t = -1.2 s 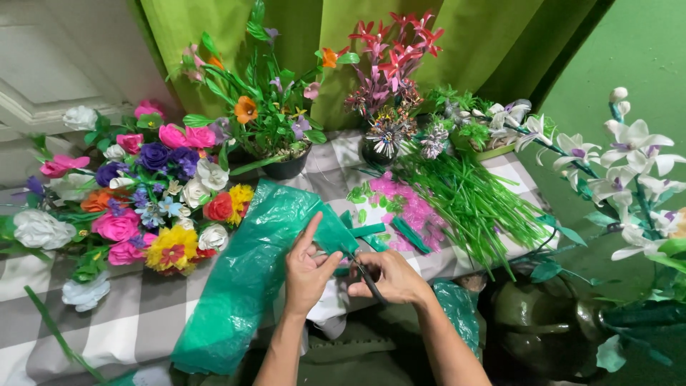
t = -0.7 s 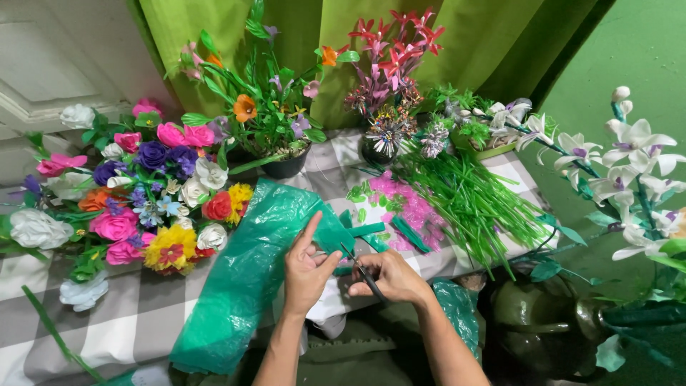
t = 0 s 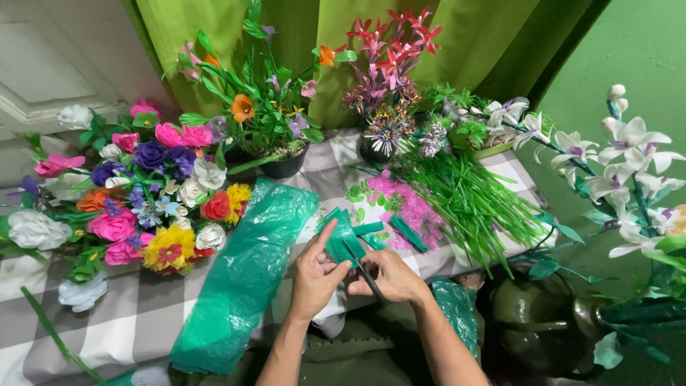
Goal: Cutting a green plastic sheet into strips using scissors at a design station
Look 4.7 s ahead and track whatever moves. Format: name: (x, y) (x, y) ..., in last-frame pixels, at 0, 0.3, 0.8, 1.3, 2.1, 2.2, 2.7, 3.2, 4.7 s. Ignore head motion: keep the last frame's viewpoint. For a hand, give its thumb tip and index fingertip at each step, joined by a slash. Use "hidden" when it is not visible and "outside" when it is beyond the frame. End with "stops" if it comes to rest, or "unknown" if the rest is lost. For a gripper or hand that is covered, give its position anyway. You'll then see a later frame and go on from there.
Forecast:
black scissors: (364, 273) (364, 273) (364, 275) (366, 275) (366, 275) (367, 275) (367, 272) (372, 251) hidden
folded green plastic piece: (341, 240) (341, 240) (344, 247) (349, 251) (349, 252) (349, 252) (349, 252) (338, 253) (356, 217)
narrow folded green plastic strip: hidden hidden hidden hidden hidden hidden hidden (367, 229) (387, 192)
left hand: (349, 264)/(334, 218) (348, 265)/(330, 219) (344, 258)/(334, 224) (349, 263)/(339, 227) (353, 268)/(336, 221) (354, 267)/(336, 221) (356, 270)/(337, 220) (347, 265)/(323, 215) (312, 224)/(297, 213)
right hand: (347, 290)/(362, 278) (351, 289)/(364, 279) (347, 291)/(363, 280) (342, 290)/(366, 276) (348, 287)/(364, 275) (347, 286)/(364, 275) (348, 280)/(360, 271) (348, 262)/(370, 259) (380, 216)/(382, 215)

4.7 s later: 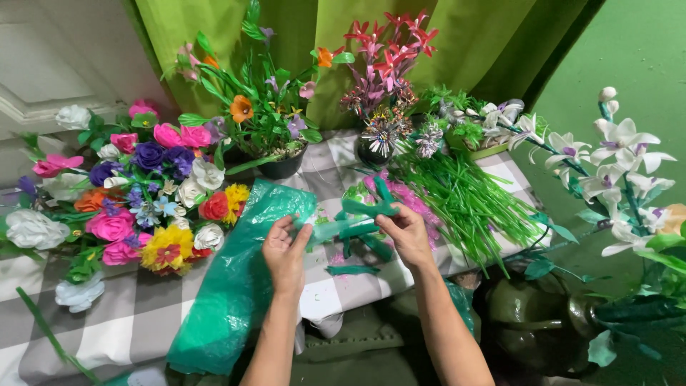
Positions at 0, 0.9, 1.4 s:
folded green plastic piece: (354, 218) (348, 214) (344, 230)
left hand: (309, 225)/(295, 214) (271, 237)/(255, 231) (251, 258)/(236, 253)
right hand: (377, 217)/(379, 216) (438, 199)/(438, 198) (441, 191)/(446, 196)

